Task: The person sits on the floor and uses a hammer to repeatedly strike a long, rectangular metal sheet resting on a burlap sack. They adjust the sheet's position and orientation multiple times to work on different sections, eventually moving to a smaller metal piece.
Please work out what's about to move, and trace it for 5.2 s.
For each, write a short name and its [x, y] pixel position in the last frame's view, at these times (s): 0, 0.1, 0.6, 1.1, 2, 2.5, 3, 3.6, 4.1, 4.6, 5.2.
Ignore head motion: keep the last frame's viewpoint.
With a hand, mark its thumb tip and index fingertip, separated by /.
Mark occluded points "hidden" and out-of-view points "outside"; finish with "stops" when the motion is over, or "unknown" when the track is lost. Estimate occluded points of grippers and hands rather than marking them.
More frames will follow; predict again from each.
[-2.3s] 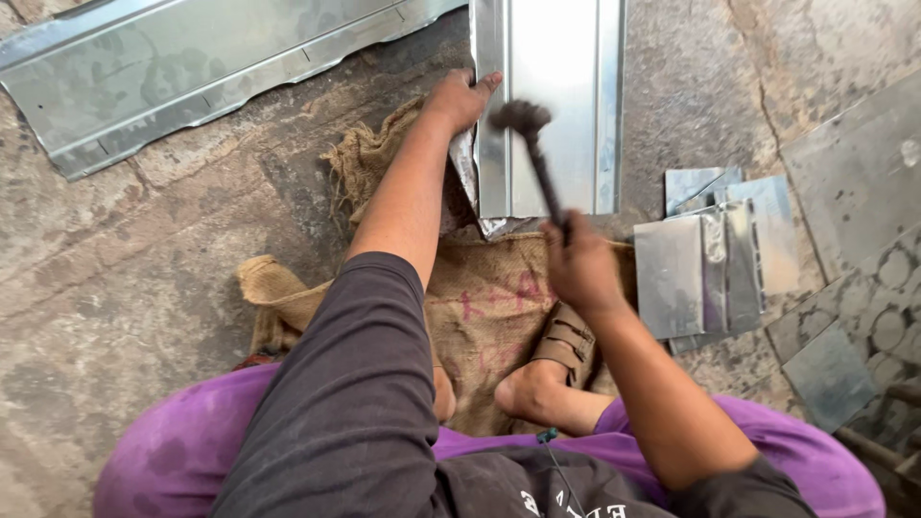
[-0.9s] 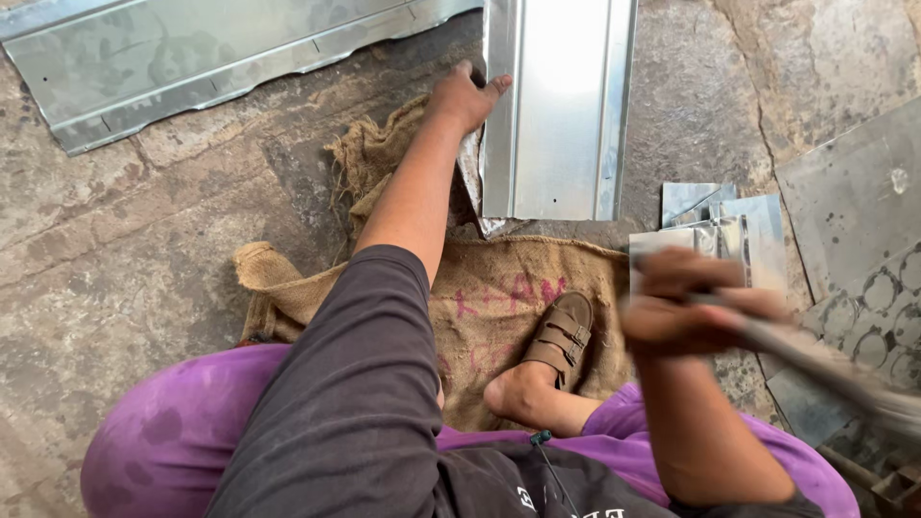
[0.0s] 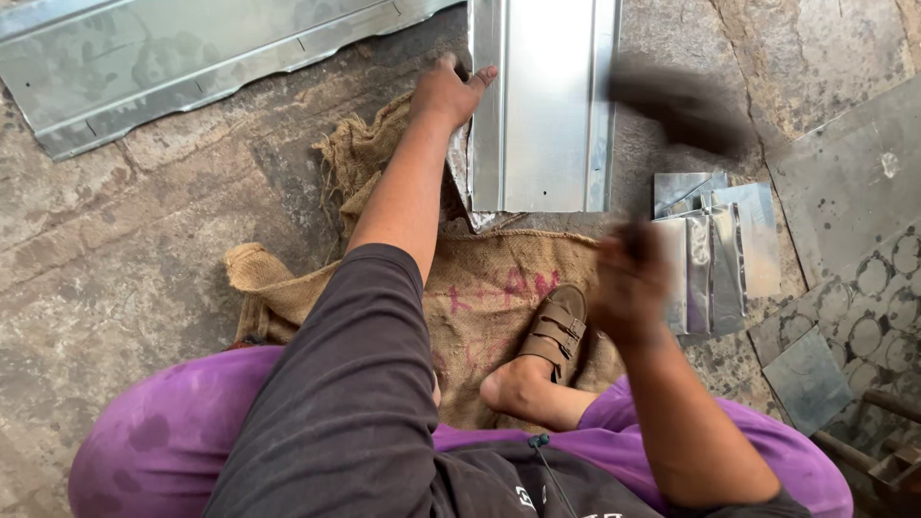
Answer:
ball-peen hammer: [662, 151] [782, 298] [699, 280] [530, 246] [504, 189] [611, 162] [869, 284] [611, 119] [546, 157] [580, 185] [625, 221]
long ribbed metal sheet: [545, 72] [547, 71] [546, 65] [543, 57] [545, 56] [444, 29] [441, 21] [445, 10] [441, 3] [440, 4] [433, 30]
left hand: [500, 69]/[454, 61] [497, 70]/[458, 71] [495, 67]/[457, 70] [494, 66]/[451, 61] [494, 72]/[457, 67] [379, 30]/[361, 32] [459, 120]/[455, 73] [456, 122]/[454, 77] [452, 123]/[448, 78] [449, 119]/[446, 74] [447, 116]/[442, 73]
right hand: [611, 244]/[611, 247] [652, 272]/[656, 278] [590, 277]/[594, 280] [543, 284]/[550, 269] [527, 243]/[539, 238] [583, 223]/[586, 229] [788, 285]/[733, 277] [621, 196]/[596, 212] [558, 194]/[545, 205] [566, 203]/[557, 200] [611, 228]/[590, 223]

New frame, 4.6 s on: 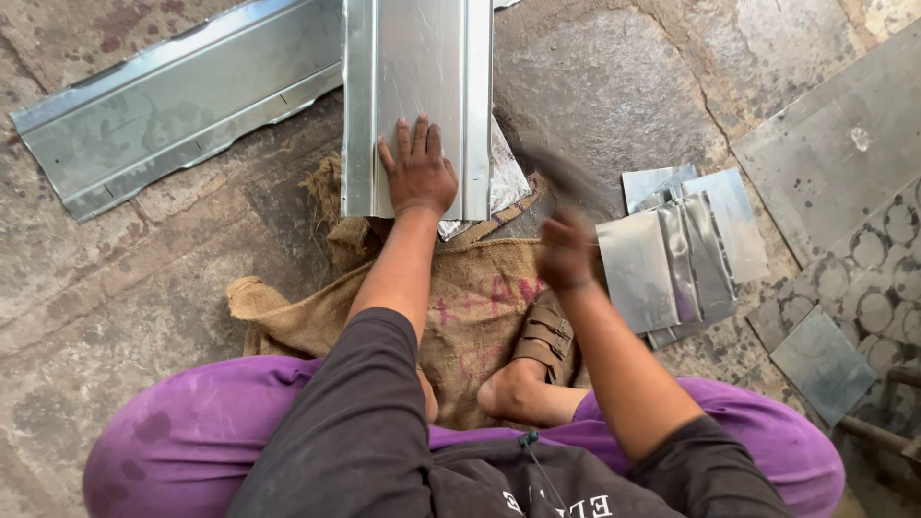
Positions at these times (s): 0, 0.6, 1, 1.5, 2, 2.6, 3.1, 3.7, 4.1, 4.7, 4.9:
ball-peen hammer: [558, 194] [601, 217] [786, 220] [717, 170] [610, 163] [674, 180] [606, 200] [521, 240] [517, 246] [523, 208] [508, 222]
long ribbed metal sheet: [417, 75] [415, 96] [414, 103] [413, 111] [410, 118] [409, 101] [413, 101] [413, 95] [410, 99] [411, 92] [412, 86]
right hand: [547, 211]/[543, 212] [587, 224]/[573, 225] [722, 239]/[682, 232] [676, 230]/[637, 231] [610, 224]/[592, 235] [631, 248]/[604, 249] [588, 255]/[573, 263] [537, 262]/[534, 271] [540, 264]/[538, 274] [538, 253]/[537, 265] [533, 247]/[538, 249]

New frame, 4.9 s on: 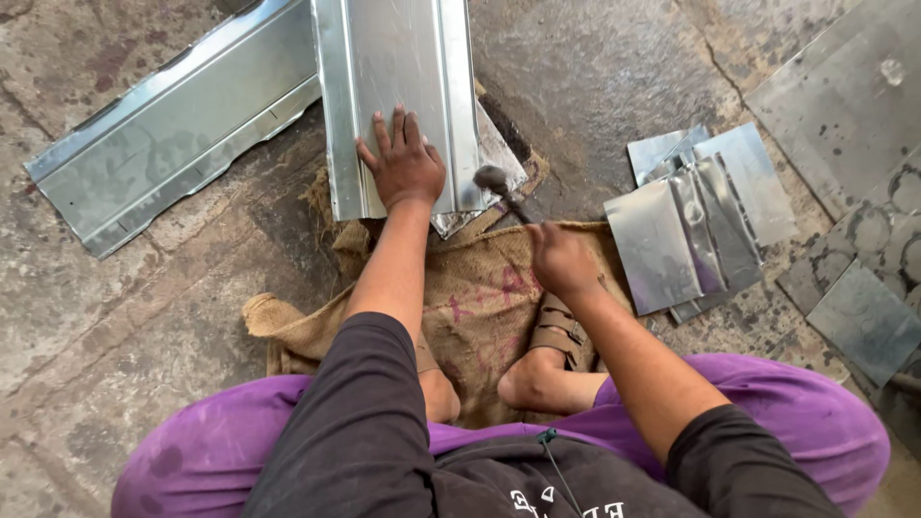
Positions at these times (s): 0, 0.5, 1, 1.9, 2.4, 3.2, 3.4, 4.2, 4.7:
ball-peen hammer: [508, 200] [522, 166] [524, 176] [548, 234] [542, 232] [550, 231] [549, 229] [857, 76] [512, 135]
long ribbed metal sheet: [394, 72] [398, 67] [388, 39] outside [385, 35] [392, 66] [386, 69] [393, 70] [408, 61]
left hand: [423, 145]/[409, 111] [426, 146]/[415, 118] [466, 172]/[451, 133] [318, 151]/[293, 168] [332, 193]/[332, 224] [492, 243]/[455, 196] [471, 249]/[454, 196] [459, 260]/[453, 210] [469, 256]/[463, 207]
right hand: [536, 223]/[543, 224] [535, 199]/[537, 214] [541, 204]/[542, 218] [532, 246]/[541, 262] [529, 249]/[540, 266] [543, 249]/[546, 257] [537, 243]/[537, 251] [704, 112]/[726, 90] [532, 163]/[538, 140]

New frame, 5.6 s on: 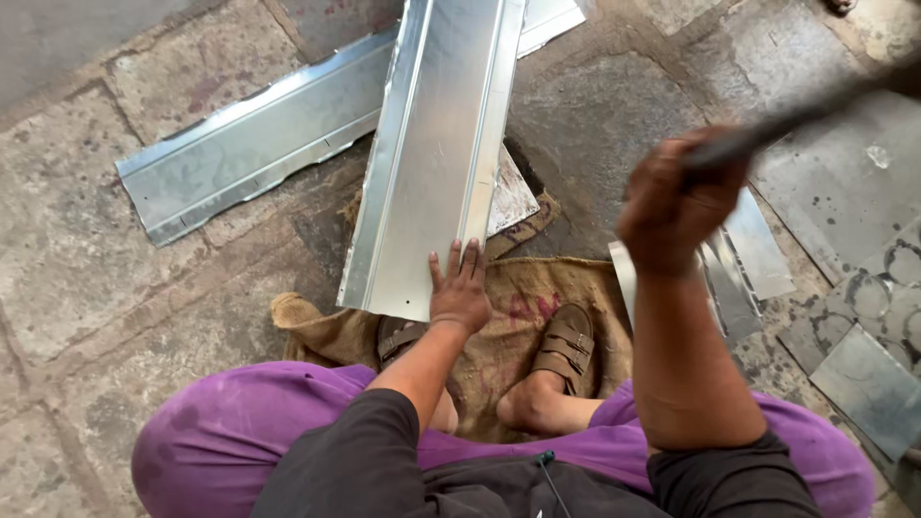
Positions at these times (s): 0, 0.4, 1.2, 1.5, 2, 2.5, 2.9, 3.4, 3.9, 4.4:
ball-peen hammer: [799, 115] [525, 200] [611, 150] [523, 204] [506, 222] [555, 202] [581, 192] [527, 194] [563, 213] [531, 182]
long ribbed metal sheet: [445, 118] [443, 120] [435, 137] [435, 138] [431, 143] [432, 141] [428, 146] [429, 138] [450, 144] [494, 135]
left hand: [474, 290]/[477, 244] [474, 293]/[475, 248] [473, 295]/[472, 249] [468, 294]/[471, 247] [466, 294]/[470, 249] [466, 296]/[468, 250] [462, 296]/[466, 251] [463, 297]/[466, 251] [420, 314]/[446, 261] [273, 319]/[336, 264]
right hand: [657, 160]/[664, 162] [529, 246]/[541, 224] [598, 234]/[573, 234] [541, 246]/[537, 243] [528, 246]/[531, 253] [553, 239]/[551, 237] [556, 227]/[548, 229] [530, 229]/[532, 231] [563, 239]/[560, 257] [542, 217]/[545, 232]

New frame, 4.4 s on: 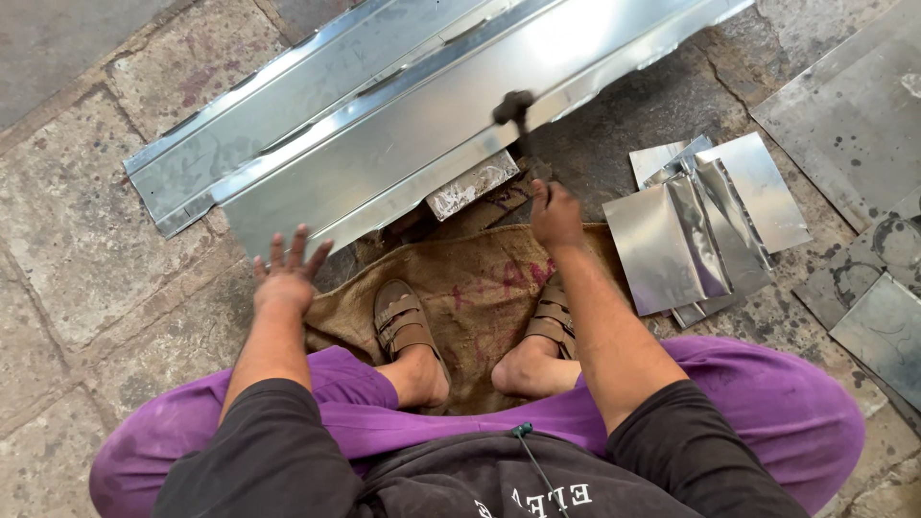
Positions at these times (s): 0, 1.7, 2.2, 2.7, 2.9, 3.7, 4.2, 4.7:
ball-peen hammer: [524, 141] [570, 72] [511, 172] [551, 190] [536, 131] [678, 137] [601, 106] [560, 149]
long ribbed metal sheet: [482, 94] [483, 104] [483, 106] [487, 99] [479, 107] [489, 111] [470, 108] [458, 115]
left hand: [273, 291]/[331, 236] [372, 208]/[392, 167] [374, 212]/[391, 170] [375, 212]/[395, 170] [377, 209]/[395, 168] [374, 213]/[389, 172] [370, 213]/[383, 172] [367, 215]/[382, 172]
right hand: [537, 178]/[542, 194] [589, 152]/[574, 174] [527, 208]/[531, 211] [539, 203]/[539, 199] [568, 189]/[566, 208] [604, 193]/[585, 193] [578, 185]/[561, 195] [555, 203]/[541, 211]

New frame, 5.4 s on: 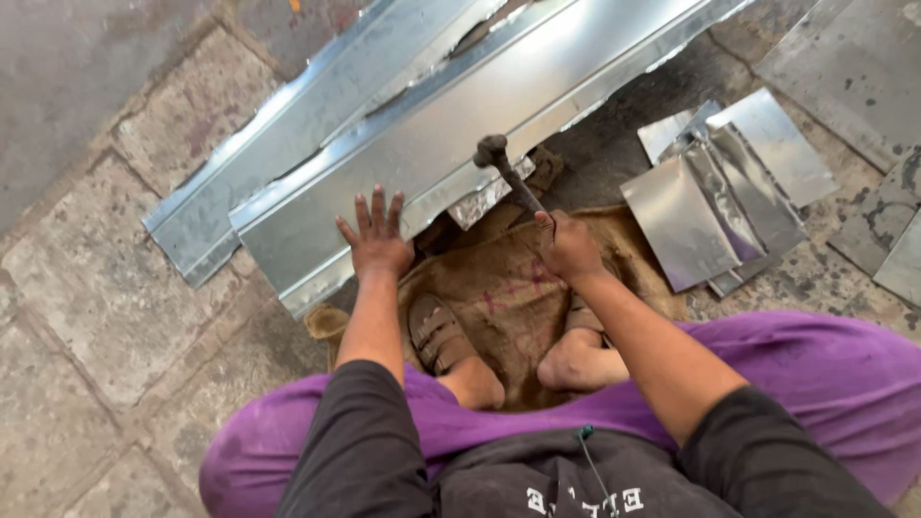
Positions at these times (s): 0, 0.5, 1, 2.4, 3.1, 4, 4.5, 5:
ball-peen hammer: [511, 176] [515, 187] [516, 176] [559, 255] stops
long ribbed metal sheet: [489, 108] [479, 110] [465, 116] [442, 130] [432, 177] [320, 65] [304, 105] [304, 105]
left hand: [396, 237]/[397, 191] [397, 237]/[396, 191] [399, 239]/[394, 194] [374, 233]/[396, 199] [343, 324]/[371, 283] [217, 240]/[172, 202] [363, 237]/[346, 218] [395, 228]/[388, 200]
right hand: [541, 212]/[546, 221] [544, 221]/[549, 225] [544, 228]/[547, 236] [580, 201]/[593, 198] [585, 127]/[571, 124] [497, 19]/[493, 14] [697, 167]/[705, 171] [694, 207]/[725, 190]

